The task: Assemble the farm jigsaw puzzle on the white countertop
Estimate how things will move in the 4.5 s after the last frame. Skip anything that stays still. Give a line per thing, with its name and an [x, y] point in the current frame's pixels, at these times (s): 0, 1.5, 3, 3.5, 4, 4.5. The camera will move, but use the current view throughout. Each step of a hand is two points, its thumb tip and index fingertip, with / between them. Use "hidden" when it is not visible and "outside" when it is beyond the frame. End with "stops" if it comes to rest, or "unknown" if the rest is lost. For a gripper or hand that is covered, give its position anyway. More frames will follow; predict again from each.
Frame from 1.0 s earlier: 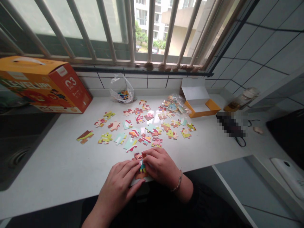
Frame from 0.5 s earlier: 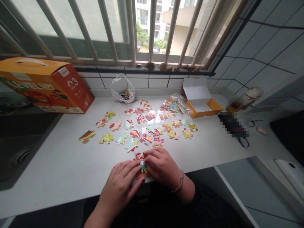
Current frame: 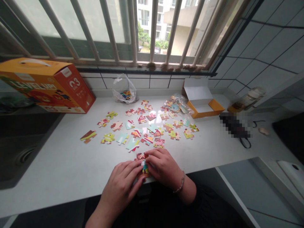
right hand: [147, 164]/[145, 165] [147, 164]/[146, 164] [148, 164]/[146, 164] [148, 163]/[146, 163] [163, 133]/[159, 133] [167, 134]/[162, 130]

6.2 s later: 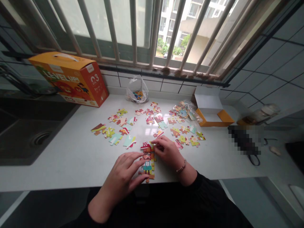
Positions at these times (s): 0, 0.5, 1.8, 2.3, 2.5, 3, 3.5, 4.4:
right hand: [155, 148]/[150, 145] [153, 151]/[151, 152] [167, 137]/[165, 135] [174, 134]/[172, 132] [177, 133]/[176, 131] [162, 142]/[159, 140] [151, 150]/[151, 150] [151, 151]/[152, 150]

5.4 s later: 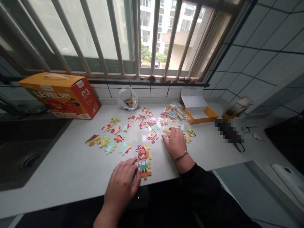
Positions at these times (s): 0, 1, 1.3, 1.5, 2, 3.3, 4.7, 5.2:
joined farmer puzzle section: [143, 165] [143, 165] [143, 165] [143, 165] [143, 165] [143, 165] [145, 164] [147, 159]
brown and green path piece: hidden [146, 148] [140, 158] [140, 158] [138, 159] [133, 173] [134, 170] [136, 165]
left hand: [138, 171]/[138, 171] [131, 171]/[132, 164] [135, 171]/[138, 161] [136, 172]/[139, 167] [137, 172]/[140, 162] [129, 180]/[135, 174] [136, 181]/[140, 173] [135, 178]/[142, 167]
right hand: [164, 135]/[168, 131] [151, 151]/[153, 136] [146, 159]/[142, 147] [147, 156]/[144, 149] [146, 159]/[143, 159] [147, 156]/[146, 158] [159, 144]/[154, 139] [160, 143]/[156, 143]

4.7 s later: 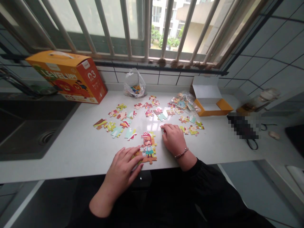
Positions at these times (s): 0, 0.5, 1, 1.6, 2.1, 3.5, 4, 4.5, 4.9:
sky piece with long red roof edge: [130, 134] [130, 134] [130, 133] [142, 127] [140, 130] [154, 133] [148, 127] [147, 125] [149, 124]
left hand: [140, 165]/[144, 158] [139, 162]/[146, 153] [133, 136]/[125, 135] [138, 125]/[138, 124] [136, 126]/[137, 126] [150, 134]/[152, 129] [146, 133]/[146, 132] stops
right hand: [164, 133]/[160, 128] [165, 132]/[161, 131] [165, 132]/[162, 134] [164, 132]/[161, 134] [165, 133]/[161, 134] [153, 139]/[152, 132] [148, 130]/[150, 129] [152, 127]/[148, 127] [158, 124]/[152, 124]

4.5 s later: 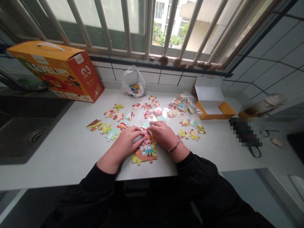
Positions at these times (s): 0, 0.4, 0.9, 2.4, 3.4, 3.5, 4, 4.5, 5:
pale blue and green piece: [113, 134] [113, 134] [113, 134] [112, 136] [156, 125] [156, 124] [156, 125] [156, 125] [154, 126]
left hand: [144, 139]/[146, 136] [143, 137]/[145, 135] [135, 131]/[136, 131] [114, 139]/[107, 136] [152, 144]/[150, 133] [152, 144]/[150, 133] [152, 144]/[150, 133] [138, 121]/[136, 119] [131, 119]/[127, 114]
right hand: [151, 130]/[147, 130] [157, 128]/[151, 127] [179, 132]/[177, 128] [176, 147]/[174, 140] [153, 126]/[153, 124] [154, 126]/[154, 123] [153, 126]/[153, 123] [153, 125]/[154, 122] [155, 122]/[155, 122]

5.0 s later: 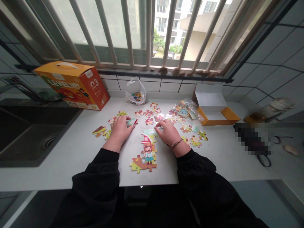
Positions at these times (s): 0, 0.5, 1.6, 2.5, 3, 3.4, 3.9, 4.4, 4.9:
sky piece with red roof corner: [133, 122] [138, 130] [129, 130] [130, 130] [131, 130] [131, 130] [133, 131] stops
red barn window piece: [159, 118] [158, 118] [140, 135] [138, 138] [139, 146] stops
left hand: [134, 125]/[130, 121] [137, 127]/[136, 126] [128, 127]/[127, 126] [128, 127]/[128, 127] [129, 128]/[128, 127] [129, 128]/[128, 127] [131, 127]/[130, 127] stops
right hand: [156, 128]/[156, 128] [155, 124]/[154, 123] [141, 140]/[141, 132] [139, 141]/[138, 136] [140, 139]/[138, 139] [138, 145]/[139, 140] [140, 150]/[139, 141] [140, 150]/[139, 141] [139, 151]/[139, 145]

